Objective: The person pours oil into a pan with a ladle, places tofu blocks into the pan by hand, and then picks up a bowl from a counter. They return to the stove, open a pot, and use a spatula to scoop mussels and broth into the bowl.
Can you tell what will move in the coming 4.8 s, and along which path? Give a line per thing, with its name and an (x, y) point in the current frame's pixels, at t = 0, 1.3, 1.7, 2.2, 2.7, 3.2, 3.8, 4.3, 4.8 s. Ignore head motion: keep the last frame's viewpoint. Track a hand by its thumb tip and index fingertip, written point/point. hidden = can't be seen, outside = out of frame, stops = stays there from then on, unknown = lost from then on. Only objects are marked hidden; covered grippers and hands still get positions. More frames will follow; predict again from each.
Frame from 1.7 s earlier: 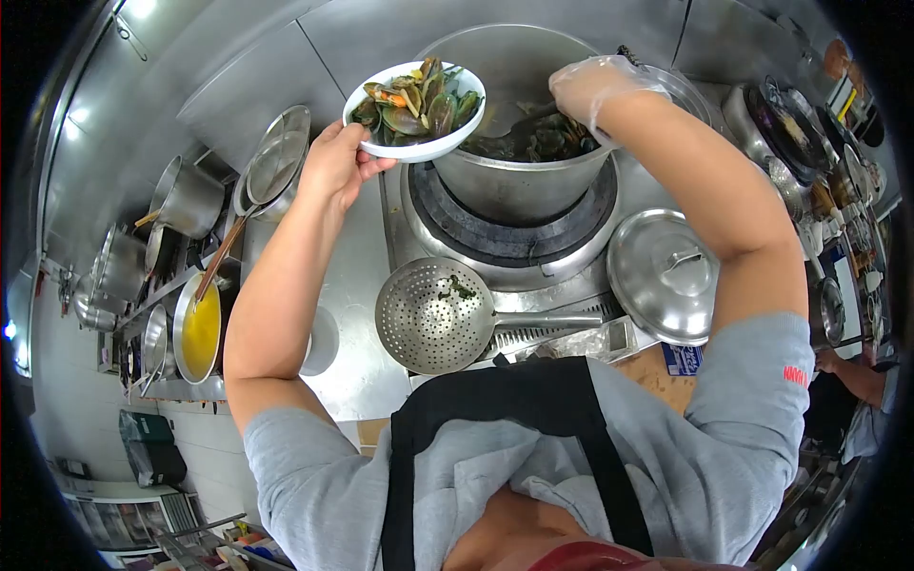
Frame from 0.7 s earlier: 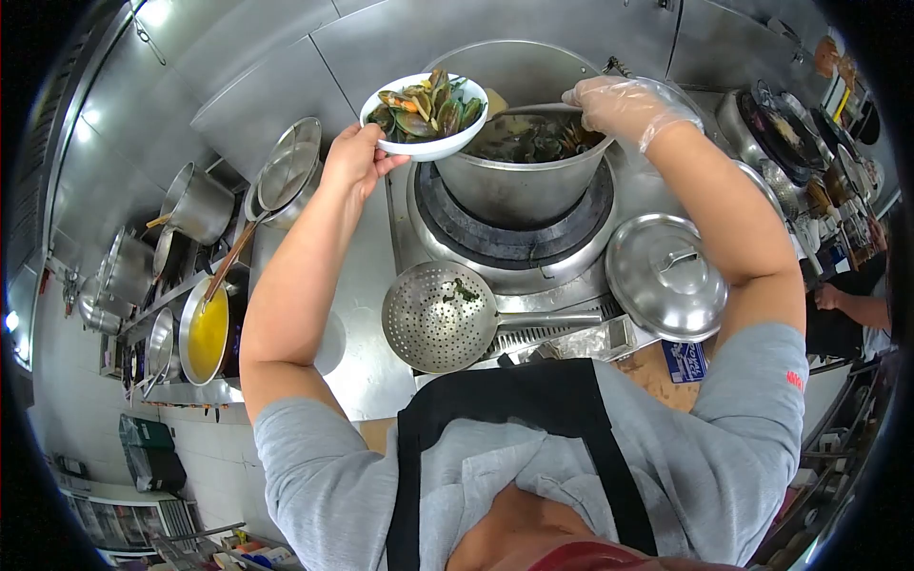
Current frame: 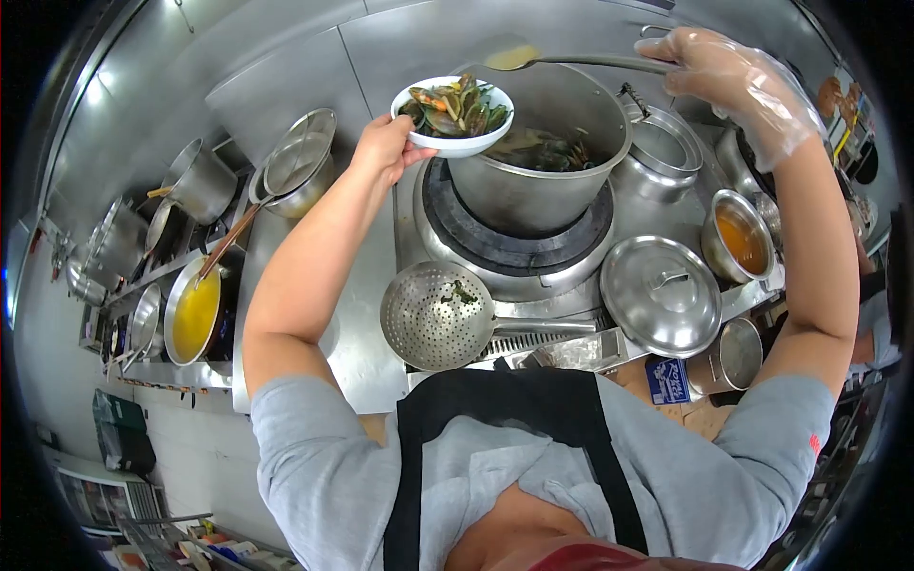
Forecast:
long metal spatula: (583, 60) (543, 124) (561, 136) (594, 120) (583, 114) (551, 132) (569, 119) (600, 100) (601, 63)
right hand: (681, 78)/(656, 42) (586, 117)/(579, 117) (608, 135)/(594, 125) (675, 135)/(651, 107) (642, 109)/(632, 98) (596, 139)/(591, 137) (619, 130)/(603, 111) (676, 116)/(659, 86) (710, 86)/(689, 52)

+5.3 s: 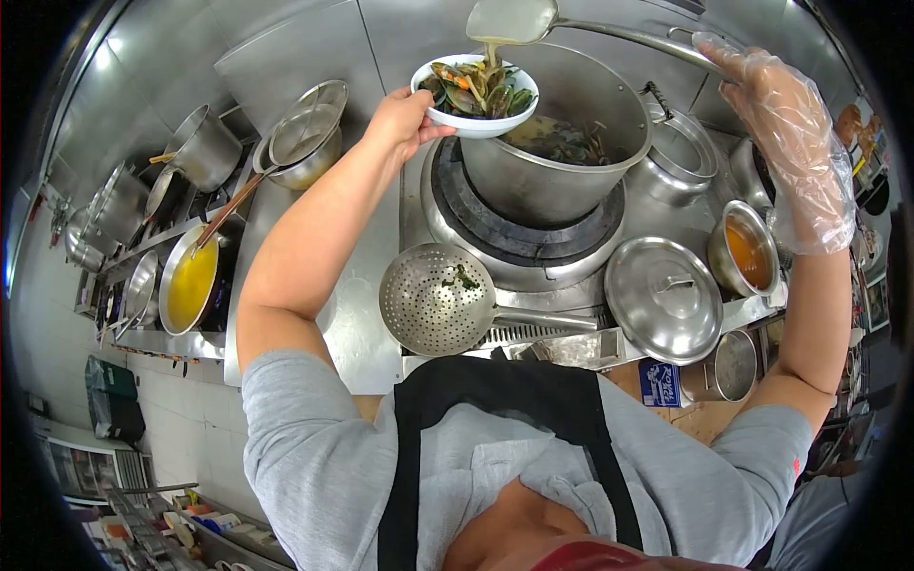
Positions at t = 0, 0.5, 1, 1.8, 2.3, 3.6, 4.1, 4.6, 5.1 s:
long metal spatula: (607, 29) (592, 110) (562, 120) (597, 110) (568, 123) (622, 114) (642, 108) (580, 126) (587, 126)
right hand: (740, 86)/(711, 40) (656, 102)/(646, 94) (600, 122)/(594, 116) (643, 124)/(636, 118) (608, 111)/(605, 103) (677, 127)/(670, 113) (710, 127)/(701, 106) (616, 119)/(615, 117) (642, 129)/(635, 124)

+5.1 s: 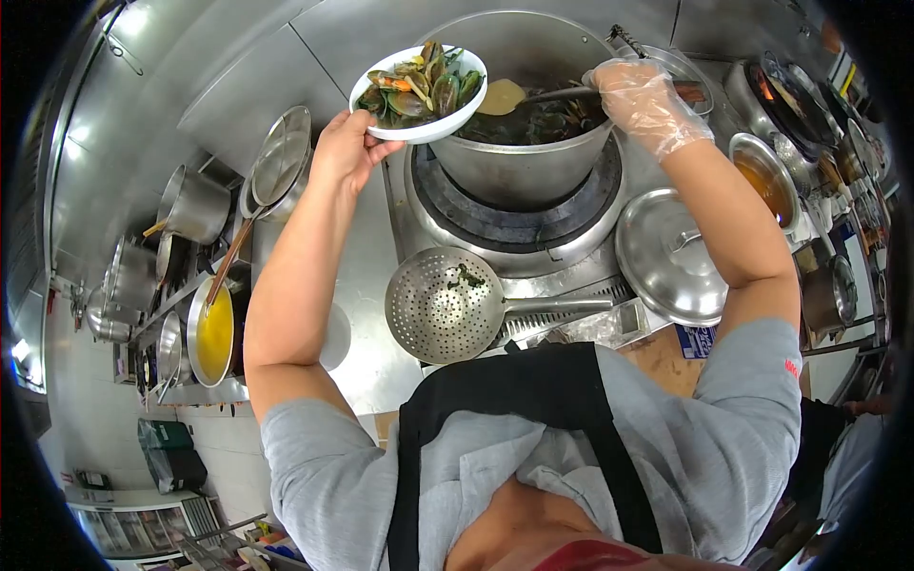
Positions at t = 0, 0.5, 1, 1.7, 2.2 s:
white bowl of mussels: (418, 94) (418, 94) (418, 95) (416, 94) (407, 122)
long metal spatula: (550, 96) (572, 42) (568, 3) outside (545, 51)
left hand: (373, 112)/(378, 110) (374, 110)/(377, 110) (373, 109)/(379, 104) (371, 115)/(374, 102) (356, 155)/(361, 130)
right hand: (613, 85)/(605, 79) (670, 47)/(650, 25) (714, 12)/outside outside (645, 36)/(623, 21)

